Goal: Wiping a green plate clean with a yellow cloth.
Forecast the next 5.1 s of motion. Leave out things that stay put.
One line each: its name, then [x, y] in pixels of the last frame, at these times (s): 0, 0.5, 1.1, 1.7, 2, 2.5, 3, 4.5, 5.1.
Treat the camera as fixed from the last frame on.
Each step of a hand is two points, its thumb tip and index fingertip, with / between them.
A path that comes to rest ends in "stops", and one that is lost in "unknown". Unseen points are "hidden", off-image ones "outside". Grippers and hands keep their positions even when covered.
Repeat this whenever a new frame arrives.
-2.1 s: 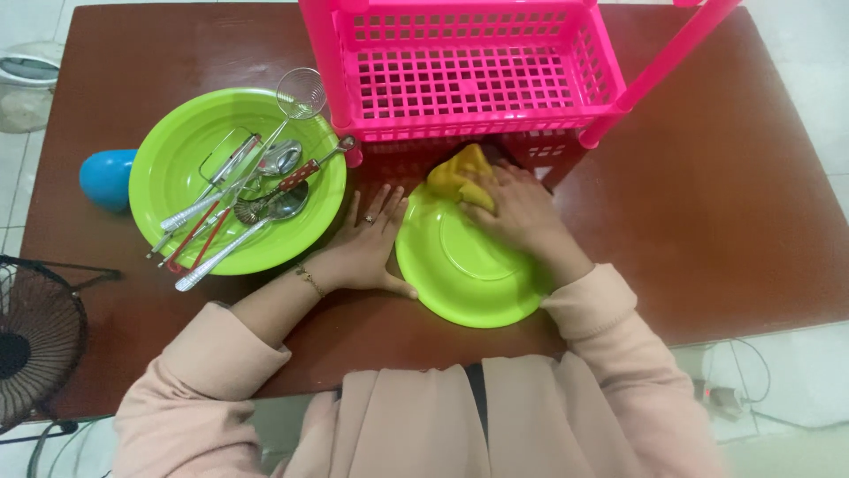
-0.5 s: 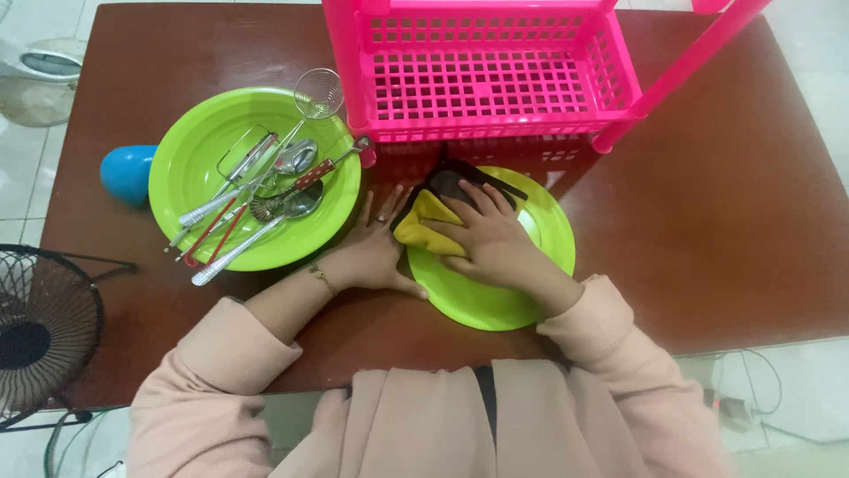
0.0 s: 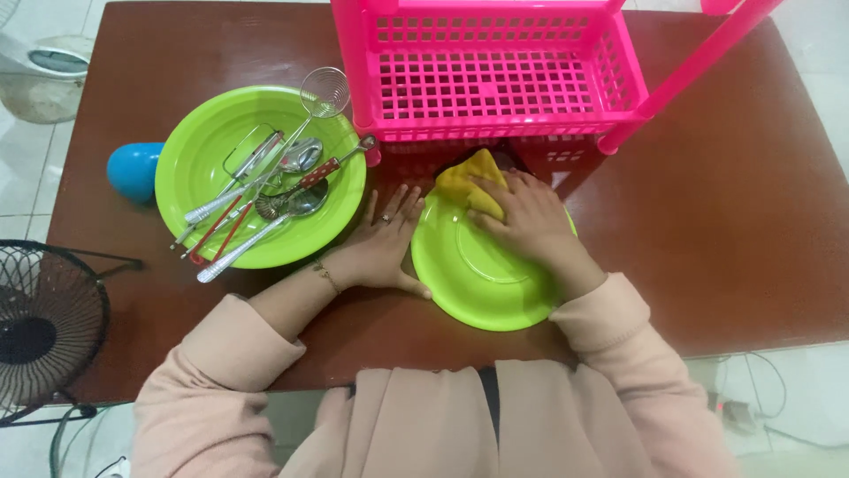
yellow and dark gray cloth: [483, 182] [455, 207] [462, 195] [488, 179] [457, 204] [490, 178] [456, 204] [547, 206] [457, 203]
left hand: [433, 298]/[420, 201] [435, 298]/[414, 220] [445, 310]/[420, 217] [433, 298]/[422, 199] [435, 300]/[412, 212] [432, 297]/[421, 199] [434, 299]/[418, 206] [434, 297]/[422, 200] [437, 302]/[409, 222]
right hand: [470, 218]/[475, 180] [450, 249]/[441, 212] [459, 238]/[453, 203] [480, 213]/[481, 177] [457, 244]/[451, 208] [481, 211]/[483, 175] [451, 244]/[445, 211] [535, 249]/[537, 198] [455, 241]/[445, 208]

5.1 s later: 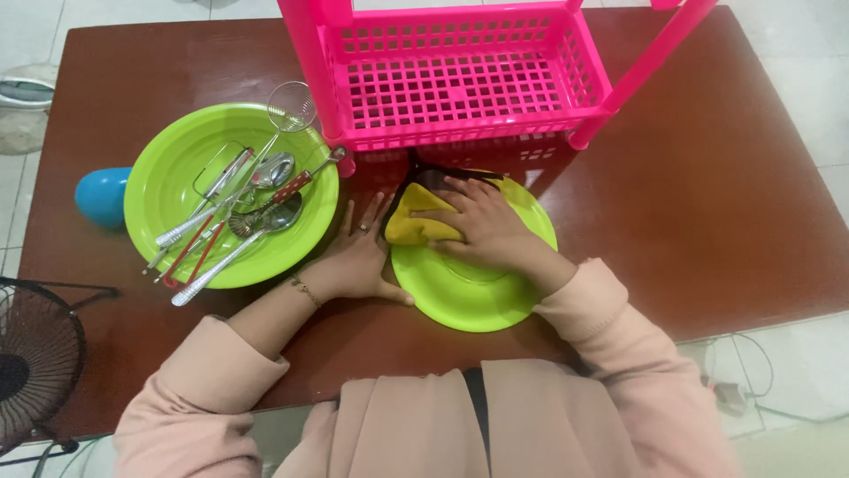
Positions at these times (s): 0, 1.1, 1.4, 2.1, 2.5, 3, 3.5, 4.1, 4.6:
yellow and dark gray cloth: [431, 208] [471, 247] [427, 210] [438, 197] [448, 266] [518, 203] [426, 209] [502, 184] [477, 256]
left hand: [418, 308]/[387, 231] [414, 303]/[395, 208] [419, 307]/[382, 241] [416, 304]/[396, 209] [395, 292]/[396, 206] [415, 303]/[397, 206] [418, 306]/[394, 217] [414, 302]/[397, 206] [414, 302]/[396, 206]
right hand: [432, 246]/[420, 214] [471, 312]/[448, 264] [419, 247]/[414, 218] [435, 232]/[434, 200] [449, 323]/[434, 291] [506, 245]/[504, 193] [427, 246]/[422, 216] [497, 217]/[500, 185] [483, 315]/[455, 272]

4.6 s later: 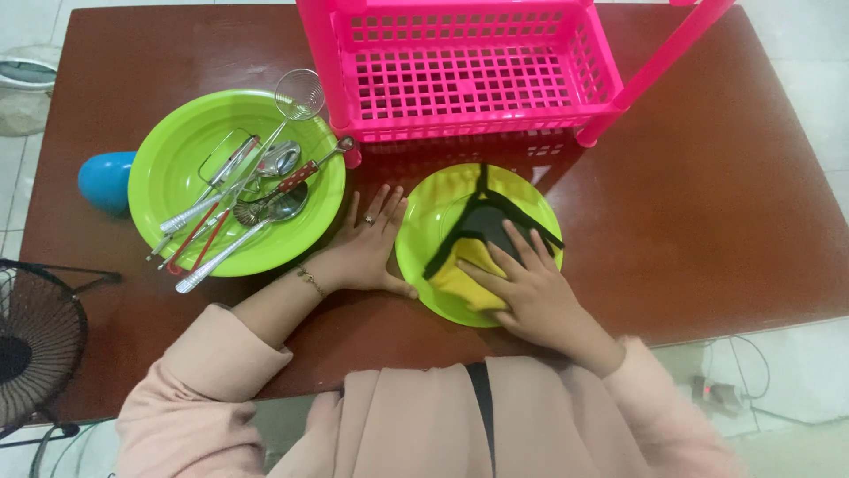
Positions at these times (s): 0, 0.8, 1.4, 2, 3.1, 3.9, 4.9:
yellow and dark gray cloth: [483, 251] [480, 173] [435, 218] [538, 223] [477, 174] [485, 248] [458, 175]
right hand: [486, 310]/[461, 266] [479, 204]/[481, 174] [442, 265]/[426, 230] [530, 274]/[527, 218] [487, 209]/[482, 185] [486, 307]/[465, 263] [461, 210]/[457, 179]

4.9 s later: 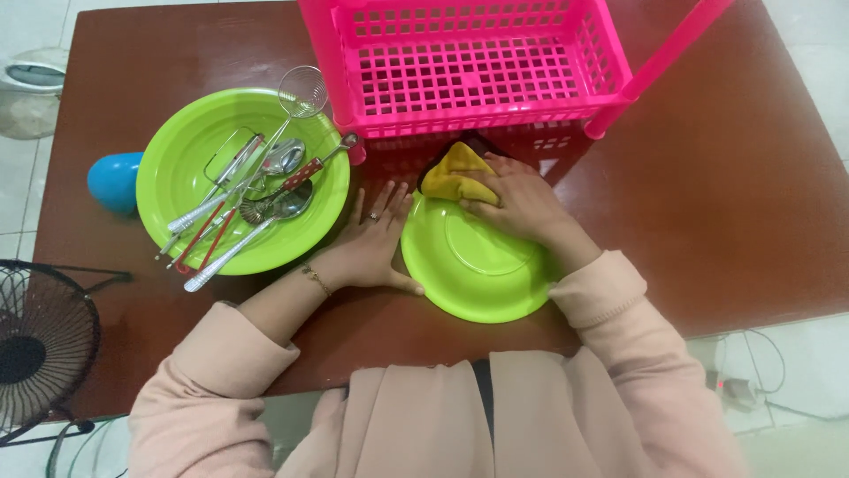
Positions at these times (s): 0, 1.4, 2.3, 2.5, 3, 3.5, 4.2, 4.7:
yellow and dark gray cloth: [463, 171] [494, 162] [460, 178] [446, 198] [474, 263] [533, 197] [454, 178] [508, 166]
left hand: [425, 294]/[408, 195] [425, 292]/[407, 195] [426, 293]/[408, 197] [426, 294]/[401, 211] [417, 288]/[407, 196] stops
right hand: [467, 206]/[462, 175] [481, 184]/[500, 166] [453, 213]/[456, 178] [446, 245]/[435, 205] [477, 316]/[456, 283] [520, 239]/[524, 191] [462, 217]/[455, 186] [504, 208]/[505, 178]

